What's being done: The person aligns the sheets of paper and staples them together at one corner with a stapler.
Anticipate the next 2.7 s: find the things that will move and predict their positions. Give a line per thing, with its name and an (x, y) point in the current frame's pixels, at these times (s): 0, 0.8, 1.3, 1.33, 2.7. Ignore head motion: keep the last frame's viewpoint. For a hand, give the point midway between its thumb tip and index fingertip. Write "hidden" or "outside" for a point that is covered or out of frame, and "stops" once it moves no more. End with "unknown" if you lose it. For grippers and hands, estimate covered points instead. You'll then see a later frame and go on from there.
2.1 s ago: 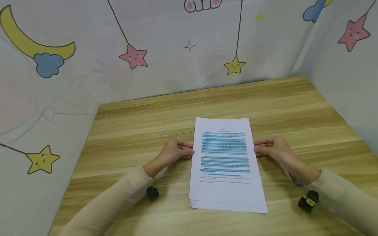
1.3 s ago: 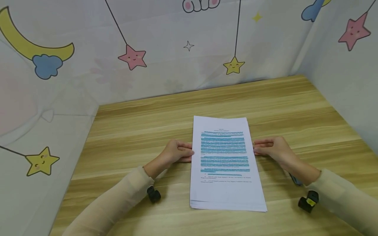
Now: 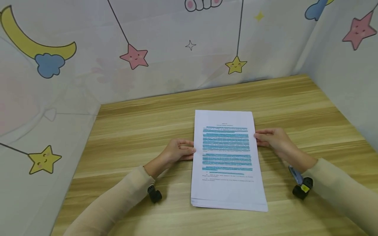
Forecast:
left hand: (192, 147) (192, 149) (191, 139) (191, 138) unknown

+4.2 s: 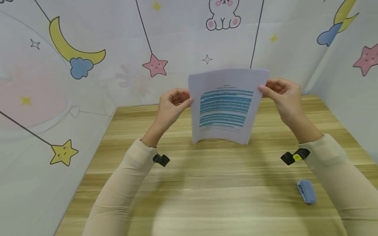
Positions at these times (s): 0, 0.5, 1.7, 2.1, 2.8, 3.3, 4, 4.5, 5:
stack of white printed sheets with blue highlighting: (225, 108) (226, 109) (228, 108) (227, 109) (227, 109) (227, 109) (228, 113) (230, 129) (231, 143)
left hand: (189, 98) (189, 95) (191, 94) (189, 94) (190, 93) (189, 92) (188, 92) (189, 101) (191, 112)
right hand: (255, 87) (258, 85) (259, 84) (259, 85) (258, 85) (260, 85) (262, 83) (260, 92) (255, 105)

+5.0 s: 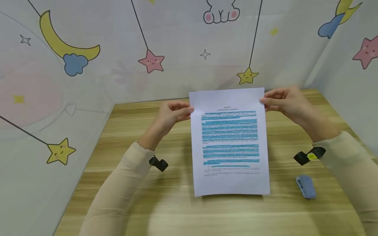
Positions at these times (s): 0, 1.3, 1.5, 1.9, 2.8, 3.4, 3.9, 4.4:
stack of white printed sheets with blue highlighting: (230, 140) (231, 168) (231, 170) (232, 172) (233, 174) stops
left hand: (189, 108) (195, 136) (196, 138) (196, 140) (198, 142) stops
right hand: (255, 101) (249, 133) (248, 135) (249, 136) (251, 135) (265, 133) (281, 143) (295, 164)

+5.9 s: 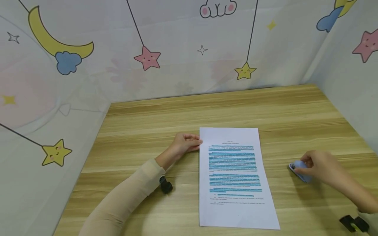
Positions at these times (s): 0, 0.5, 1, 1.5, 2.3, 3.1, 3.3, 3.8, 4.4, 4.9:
small light blue stapler: (301, 171) (288, 152) (275, 139) (265, 135) (263, 134) (260, 134) stops
right hand: (292, 167) (279, 148) (268, 138) (257, 136) (255, 135) (252, 135) (251, 134) (251, 133) (242, 116) (238, 107)

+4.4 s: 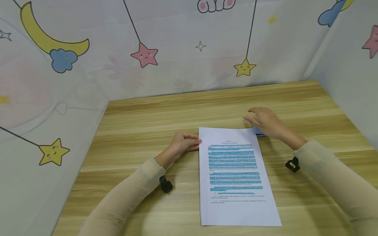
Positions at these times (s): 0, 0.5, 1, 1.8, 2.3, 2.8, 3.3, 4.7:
right hand: (241, 114) (238, 105) (234, 109) stops

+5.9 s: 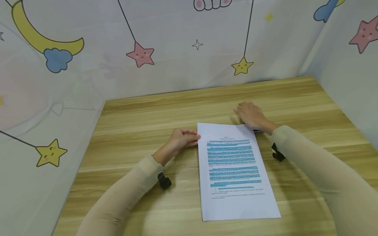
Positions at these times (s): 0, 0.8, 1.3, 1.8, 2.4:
small light blue stapler: (258, 129) (259, 127) (260, 127) (277, 131) (300, 138)
right hand: (233, 106) (246, 118) (252, 127) (270, 128) (294, 135)

